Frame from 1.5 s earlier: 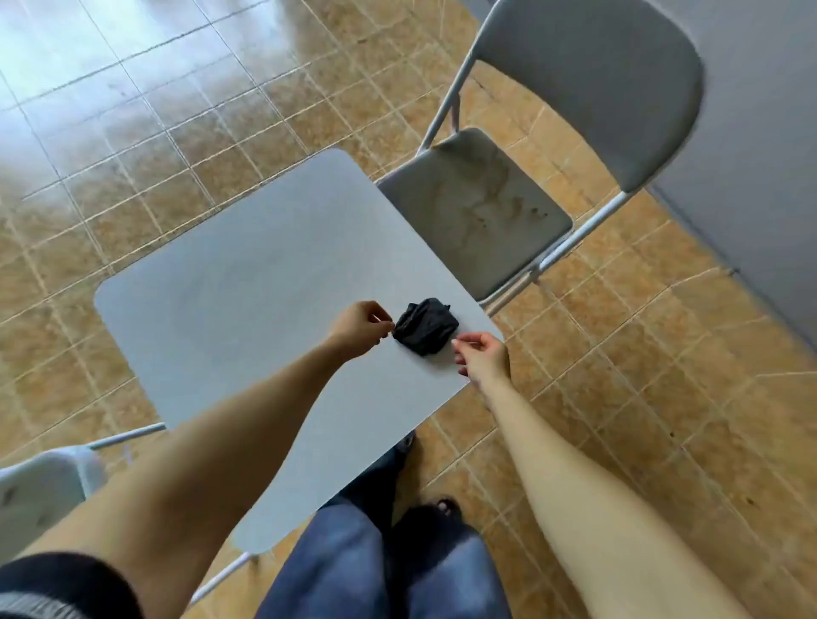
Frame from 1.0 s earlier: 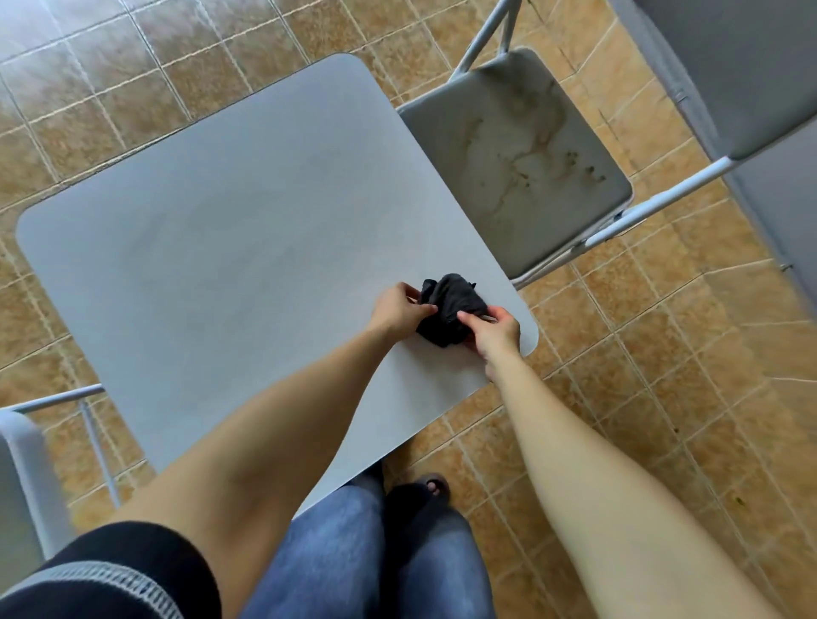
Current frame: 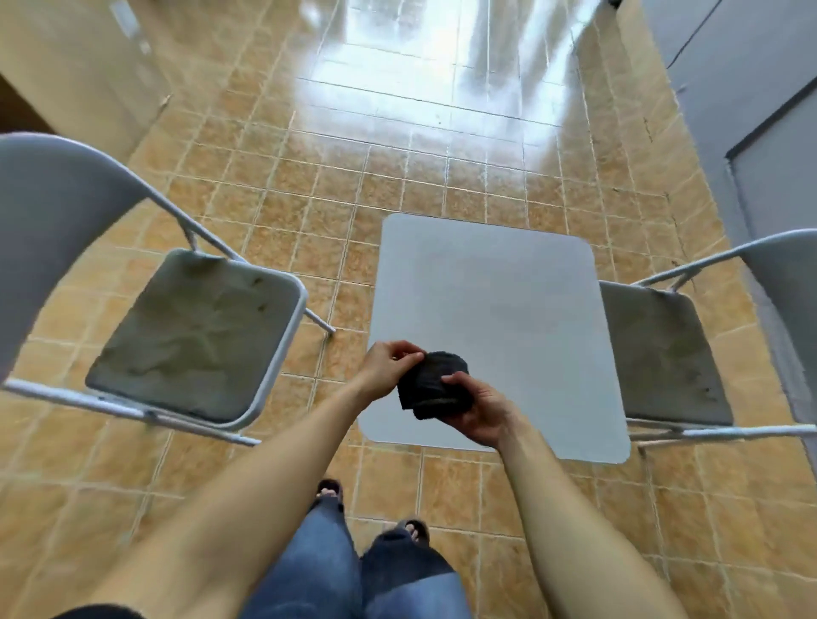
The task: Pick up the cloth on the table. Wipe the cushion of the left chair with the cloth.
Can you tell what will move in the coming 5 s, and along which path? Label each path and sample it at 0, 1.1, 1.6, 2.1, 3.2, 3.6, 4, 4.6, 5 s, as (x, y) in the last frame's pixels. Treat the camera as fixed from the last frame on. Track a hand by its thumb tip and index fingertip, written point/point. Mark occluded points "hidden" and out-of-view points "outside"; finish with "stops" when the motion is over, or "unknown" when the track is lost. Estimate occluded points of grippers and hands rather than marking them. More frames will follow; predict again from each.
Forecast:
black cloth: (434, 384) (195, 362) (194, 407) (206, 409) (139, 384) (158, 316) (135, 371) (88, 388) (134, 331)
left hand: (410, 354)/(413, 359) (156, 413)/(128, 402) stops
right hand: (432, 382)/(419, 380) (202, 378)/(199, 348) (217, 401)/(197, 393) (233, 408)/(208, 400) (164, 375)/(139, 375) (165, 316)/(152, 312) (157, 354)/(133, 360) (108, 378)/(83, 387) (146, 327)/(124, 326)

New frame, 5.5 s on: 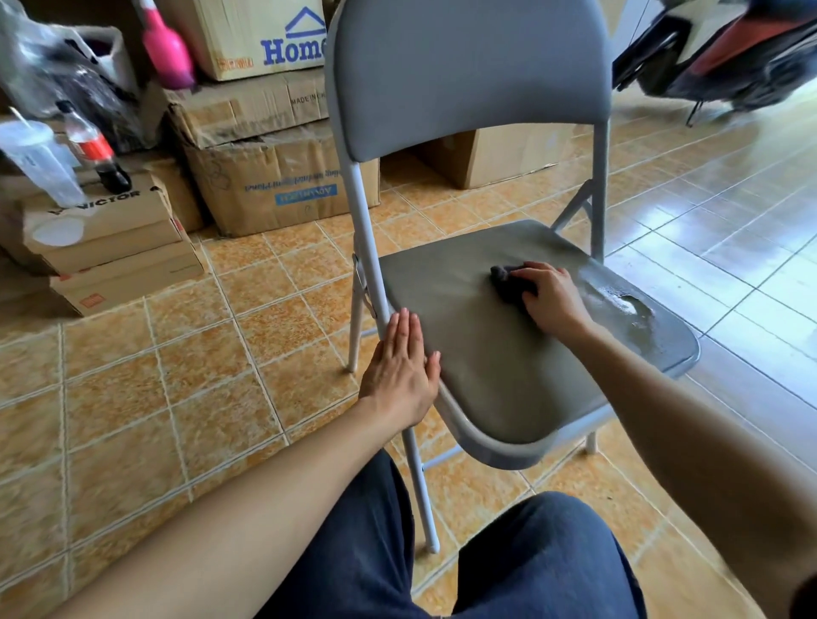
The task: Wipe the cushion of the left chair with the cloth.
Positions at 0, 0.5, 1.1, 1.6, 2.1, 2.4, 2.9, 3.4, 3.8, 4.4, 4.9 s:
black cloth: (511, 285) (587, 341) (618, 333) (531, 294) (609, 273) (490, 276) (501, 236) (531, 225) (492, 255) (550, 281) (509, 358)
left hand: (434, 348)/(409, 310) (483, 340)/(461, 297) (475, 289)/(456, 259) (452, 285)/(441, 256) (457, 284)/(445, 255) (455, 284)/(443, 254) (456, 284)/(444, 254) (457, 285)/(445, 254) (455, 285)/(443, 255) (455, 284)/(443, 255) (458, 292)/(444, 264)
right hand: (532, 292)/(507, 274) (630, 361)/(602, 332) (653, 347)/(626, 322) (547, 310)/(527, 288) (614, 279)/(602, 264) (513, 290)/(489, 272) (508, 248)/(493, 231) (543, 224)/(533, 221) (514, 261)/(489, 249) (576, 294)/(547, 274) (552, 371)/(514, 345)

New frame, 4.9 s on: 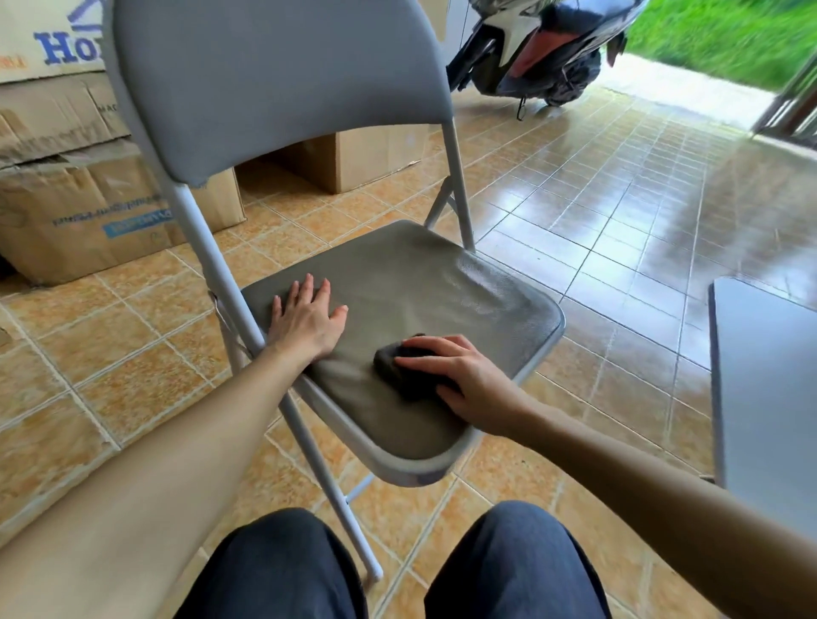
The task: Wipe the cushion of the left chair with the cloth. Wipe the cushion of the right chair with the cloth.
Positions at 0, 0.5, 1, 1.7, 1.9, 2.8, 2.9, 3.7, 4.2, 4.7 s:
black cloth: (408, 368) (525, 306) (560, 268) hidden hidden hidden hidden outside outside outside
left hand: (344, 309)/(324, 281) (449, 306)/(434, 298) (523, 237)/(521, 245) unknown
right hand: (451, 371)/(411, 353) (544, 274)/(513, 290) (595, 241)/(571, 238) unknown

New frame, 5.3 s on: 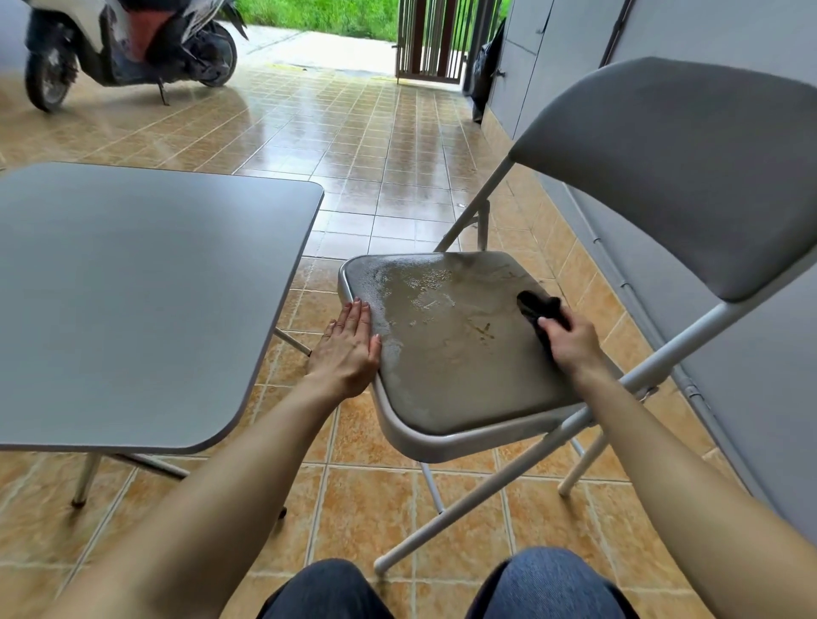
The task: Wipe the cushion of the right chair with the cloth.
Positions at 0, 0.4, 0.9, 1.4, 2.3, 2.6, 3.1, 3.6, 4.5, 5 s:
black cloth: (543, 315) (404, 366) (431, 370) (498, 308) (382, 325) (445, 276) (446, 274) (390, 289) (411, 410) (505, 351)
left hand: (377, 332)/(363, 299) (373, 333)/(364, 301) (374, 332)/(365, 302) (365, 319)/(354, 291) (356, 340)/(344, 308) (356, 340)/(343, 308) (355, 341)/(344, 307) (354, 342)/(342, 309) (356, 342)/(343, 312) (413, 321)/(396, 291)
right hand: (539, 319)/(538, 310) (417, 382)/(400, 349) (434, 395)/(422, 360) (504, 315)/(502, 301) (414, 337)/(391, 311) (455, 280)/(447, 272) (454, 280)/(444, 266) (415, 297)/(393, 283) (450, 425)/(411, 398) (523, 361)/(508, 330)

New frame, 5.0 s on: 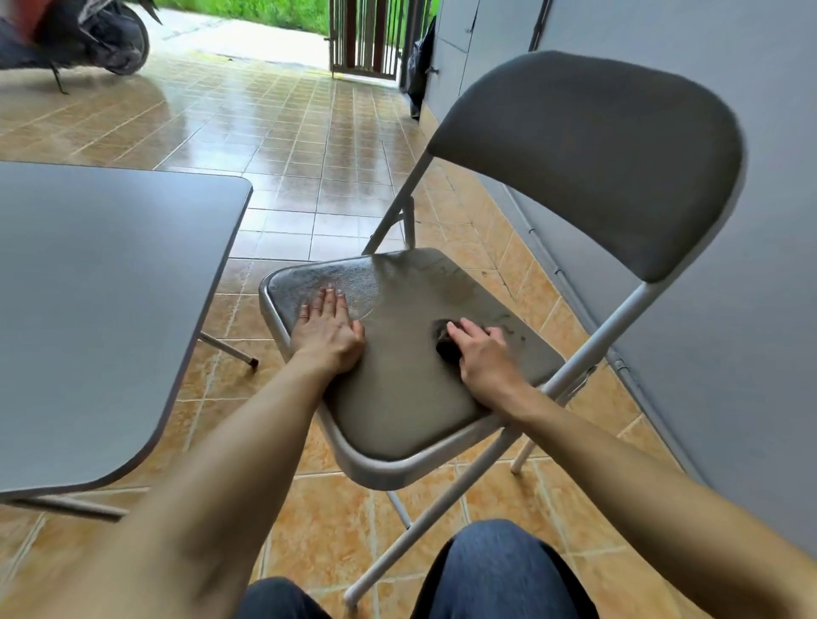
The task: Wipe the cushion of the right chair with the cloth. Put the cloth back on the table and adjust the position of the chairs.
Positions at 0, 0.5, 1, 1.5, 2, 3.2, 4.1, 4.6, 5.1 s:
black cloth: (449, 341) (504, 328) (510, 342) (454, 296) (464, 275) (338, 274) (138, 275) (26, 373) (32, 355)
left hand: (356, 317)/(336, 287) (353, 317)/(334, 288) (353, 320)/(335, 291) (353, 319)/(335, 289) (356, 318)/(338, 288) (348, 307)/(329, 279) (61, 241)/(89, 250) outside (13, 229)/(6, 241)
right hand: (467, 349)/(452, 319) (515, 342)/(512, 328) (523, 344)/(525, 331) (457, 301)/(452, 292) (477, 278)/(475, 276) (352, 289)/(332, 274) (157, 255)/(168, 281) (57, 338)/(94, 332) (154, 234)/(192, 257)

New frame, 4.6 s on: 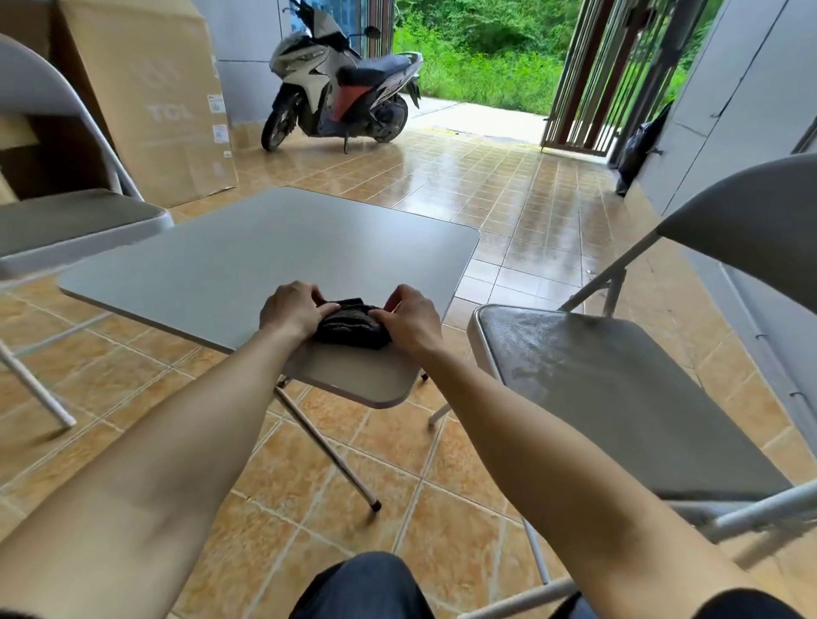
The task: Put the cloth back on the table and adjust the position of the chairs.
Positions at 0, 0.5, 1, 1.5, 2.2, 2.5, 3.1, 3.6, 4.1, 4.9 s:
gray padded folding chair: (632, 396) (632, 396) (632, 396) (638, 389) (610, 369) (593, 367) (573, 353) (486, 469) (486, 469) hidden
left hand: (339, 303)/(322, 308) (389, 241)/(381, 246) (796, 177)/(777, 209) outside outside outside outside/(810, 354) (598, 104)/(522, 141) outside outside
right hand: (370, 309)/(386, 311) (453, 258)/(464, 279) outside outside outside outside outside (702, 80)/(652, 56) outside outside

